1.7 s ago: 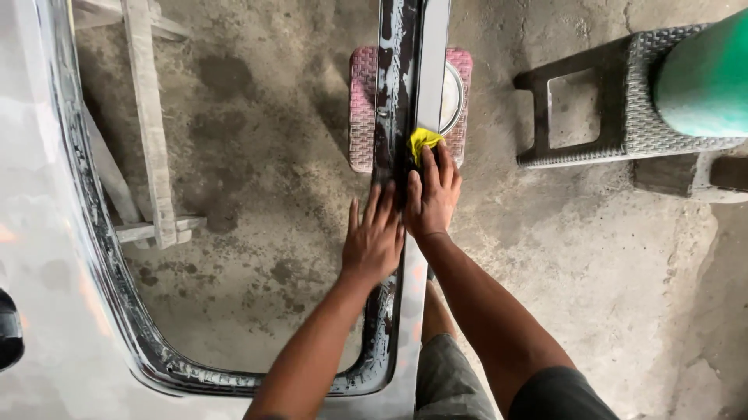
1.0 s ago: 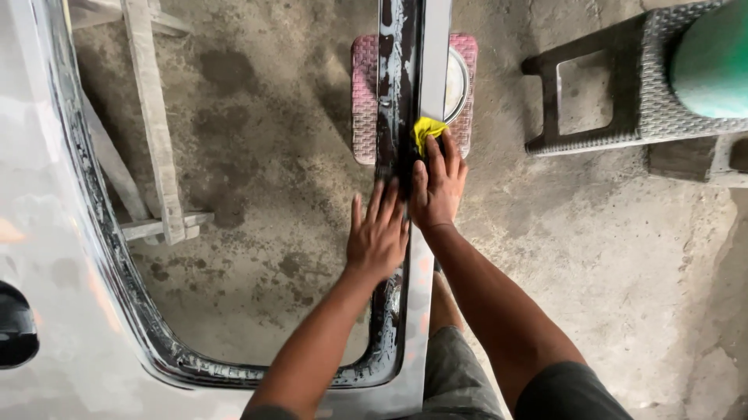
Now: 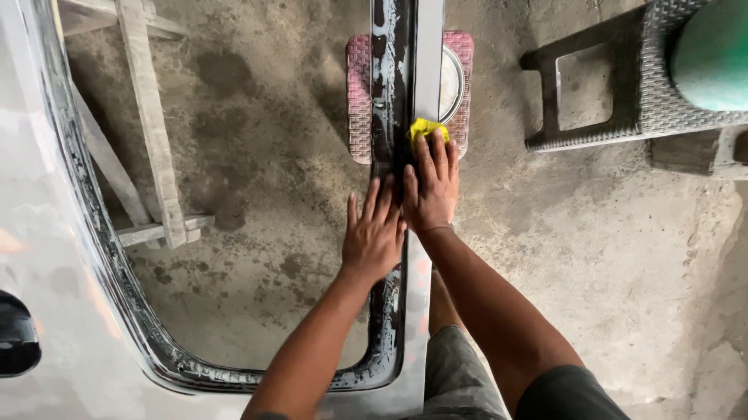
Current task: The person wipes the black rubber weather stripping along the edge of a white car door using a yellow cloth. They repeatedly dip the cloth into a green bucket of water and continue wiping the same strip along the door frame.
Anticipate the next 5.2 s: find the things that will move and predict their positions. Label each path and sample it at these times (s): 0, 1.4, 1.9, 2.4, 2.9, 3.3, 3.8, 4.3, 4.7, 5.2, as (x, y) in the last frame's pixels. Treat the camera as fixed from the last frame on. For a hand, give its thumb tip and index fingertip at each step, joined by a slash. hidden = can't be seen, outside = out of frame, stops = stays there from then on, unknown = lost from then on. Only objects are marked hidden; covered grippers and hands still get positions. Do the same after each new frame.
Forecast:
yellow and black cloth: (427, 134) (426, 133) (427, 134) (430, 134) (427, 134) (427, 132) (429, 133) (424, 212) stops
gray sandpaper piece: (383, 177) (389, 72) (389, 79) (387, 114) (386, 220) (383, 186) (384, 162) (387, 161) (385, 240) (381, 266)
left hand: (404, 223)/(399, 188) (398, 118)/(397, 81) (399, 121)/(397, 83) (384, 159)/(396, 118) (402, 258)/(397, 226) (405, 228)/(400, 193) (404, 210)/(397, 174) (396, 206)/(393, 172) (397, 283)/(395, 251) (399, 305)/(392, 273)
right hand: (410, 168)/(421, 137) (412, 169)/(419, 137) (413, 168)/(421, 138) (412, 169)/(421, 138) (412, 167)/(421, 136) (413, 165)/(423, 136) (414, 165)/(422, 137) (411, 239)/(419, 213) stops

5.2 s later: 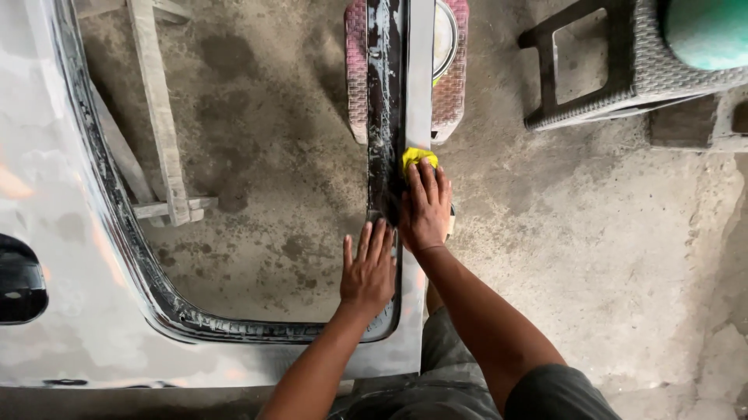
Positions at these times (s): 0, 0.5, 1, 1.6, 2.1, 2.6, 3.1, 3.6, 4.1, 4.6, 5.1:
yellow and black cloth: (417, 162) (419, 164) (421, 161) (426, 74) stops
gray sandpaper piece: (379, 219) (381, 205) (384, 147) (385, 130) (386, 60) (387, 15) outside (383, 43) (382, 136) (379, 123) (387, 43)
left hand: (396, 257)/(389, 226) (396, 245)/(392, 220) (388, 192)/(391, 156) (402, 176)/(401, 139) (397, 106)/(395, 67) (395, 62)/(397, 23) (392, 46)/(395, 9) (381, 86)/(391, 47) (396, 177)/(395, 155) (393, 164)/(392, 139) (389, 90)/(394, 48)
right hand: (406, 195)/(413, 166) (406, 197)/(413, 169) (407, 193)/(414, 167) (412, 105)/(422, 76) stops

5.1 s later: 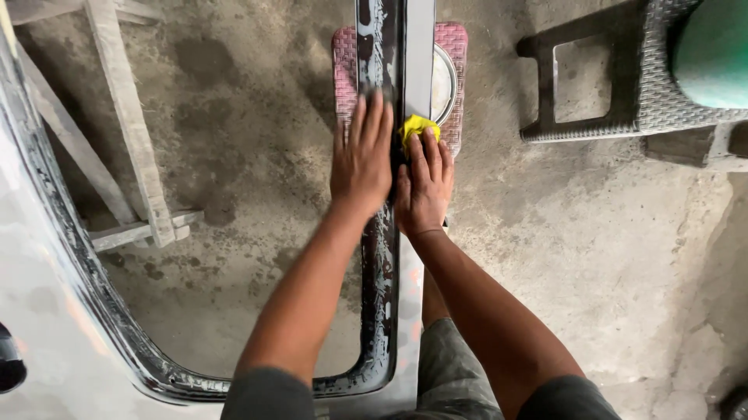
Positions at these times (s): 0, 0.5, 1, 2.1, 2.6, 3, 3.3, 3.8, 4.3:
yellow and black cloth: (417, 131) (419, 132) (420, 132) (414, 217) (415, 143) (421, 51) outside outside outside
gray sandpaper piece: (376, 96) (379, 51) (372, 180) (372, 246) (372, 177) (379, 85) outside (372, 11) (369, 21)
left hand: (380, 144)/(384, 101) (374, 103)/(386, 58) (383, 224)/(385, 191) (386, 281)/(384, 251) (390, 216)/(387, 185) (391, 131)/(392, 94) (392, 50)/outside (381, 67)/(382, 48) (383, 76)/(379, 33)
right hand: (405, 169)/(415, 136) (405, 169)/(413, 136) (405, 171)/(417, 138) (400, 258)/(407, 223) (405, 187)/(406, 147) (403, 99)/(413, 52) (405, 2)/outside outside outside

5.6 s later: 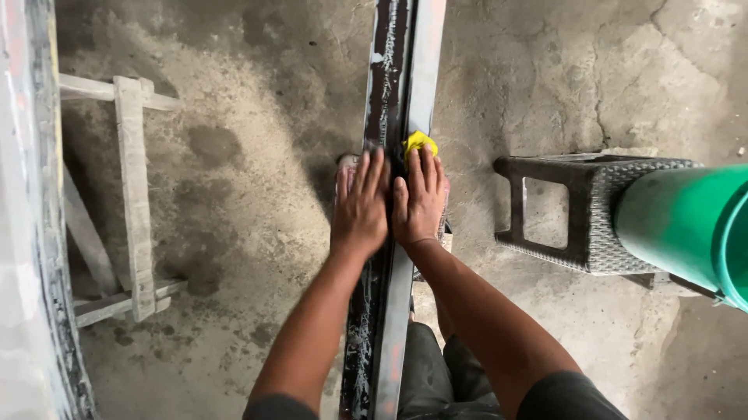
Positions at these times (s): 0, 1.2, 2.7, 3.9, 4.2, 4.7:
yellow and black cloth: (418, 146) (417, 145) (416, 145) (431, 23) (426, 62) (425, 62)
gray sandpaper piece: (375, 152) (379, 119) (368, 176) (372, 154) (380, 84) (371, 110)
left hand: (379, 194)/(384, 157) (379, 161)/(388, 124) (371, 218)/(378, 177) (393, 193)/(383, 160) (381, 132)/(385, 91) (384, 150)/(380, 107)
right hand: (402, 180)/(418, 149) (393, 182)/(407, 152) (392, 181)/(406, 150) (408, 58)/(421, 23) (406, 97)/(419, 68) (400, 100)/(418, 68)

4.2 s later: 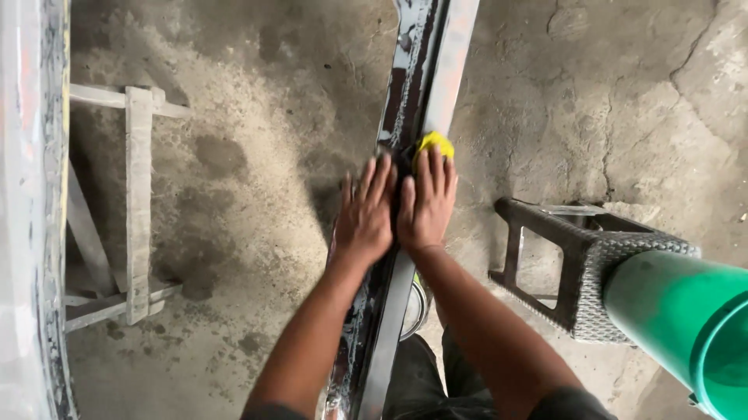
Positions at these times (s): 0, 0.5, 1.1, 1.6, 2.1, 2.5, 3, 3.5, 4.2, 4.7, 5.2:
gray sandpaper piece: (386, 157) (374, 184) (377, 177) (381, 171) (396, 117) (403, 97) (397, 132) (389, 162) (405, 92) (394, 139) (381, 189)
left hand: (381, 204)/(390, 164) (382, 224)/(383, 183) (381, 220)/(382, 177) (381, 220)/(385, 177) (401, 166)/(402, 125) (401, 144)/(409, 102) (397, 173)/(406, 142) (384, 209)/(395, 188) (396, 134)/(411, 97) (388, 183)/(403, 148) (383, 232)/(388, 203)

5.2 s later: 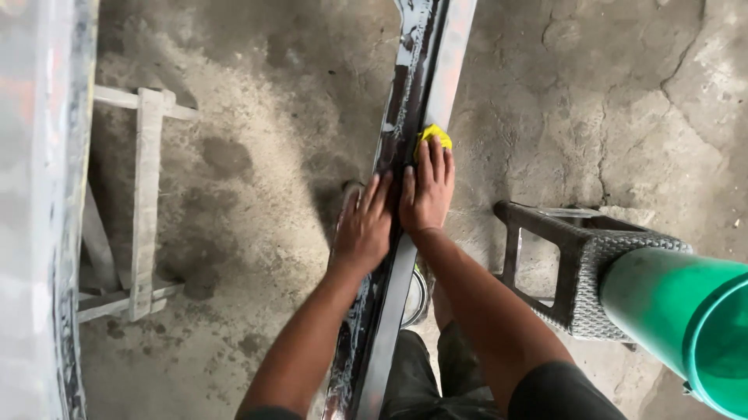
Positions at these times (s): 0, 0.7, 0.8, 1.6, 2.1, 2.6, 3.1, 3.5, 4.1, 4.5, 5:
yellow and black cloth: (434, 140) (392, 321) (386, 331) outside (720, 378) (683, 339) (656, 310) outside outside outside outside
gray sandpaper piece: (385, 177) (349, 317) (346, 330) outside (708, 345) (694, 313) (681, 291) (724, 313) (714, 320) hidden hidden
left hand: (386, 220)/(391, 191) (352, 346)/(351, 320) (355, 358)/(347, 333) outside (703, 360)/(705, 334) (694, 319)/(690, 303) (680, 304)/(675, 285) (711, 322)/(720, 313) (714, 332)/(710, 314) outside (726, 296)/(728, 286)
right hand: (410, 170)/(426, 143) (381, 350)/(380, 322) (379, 349)/(380, 325) outside outside (635, 303)/(640, 292) (660, 321)/(656, 312) outside outside outside outside

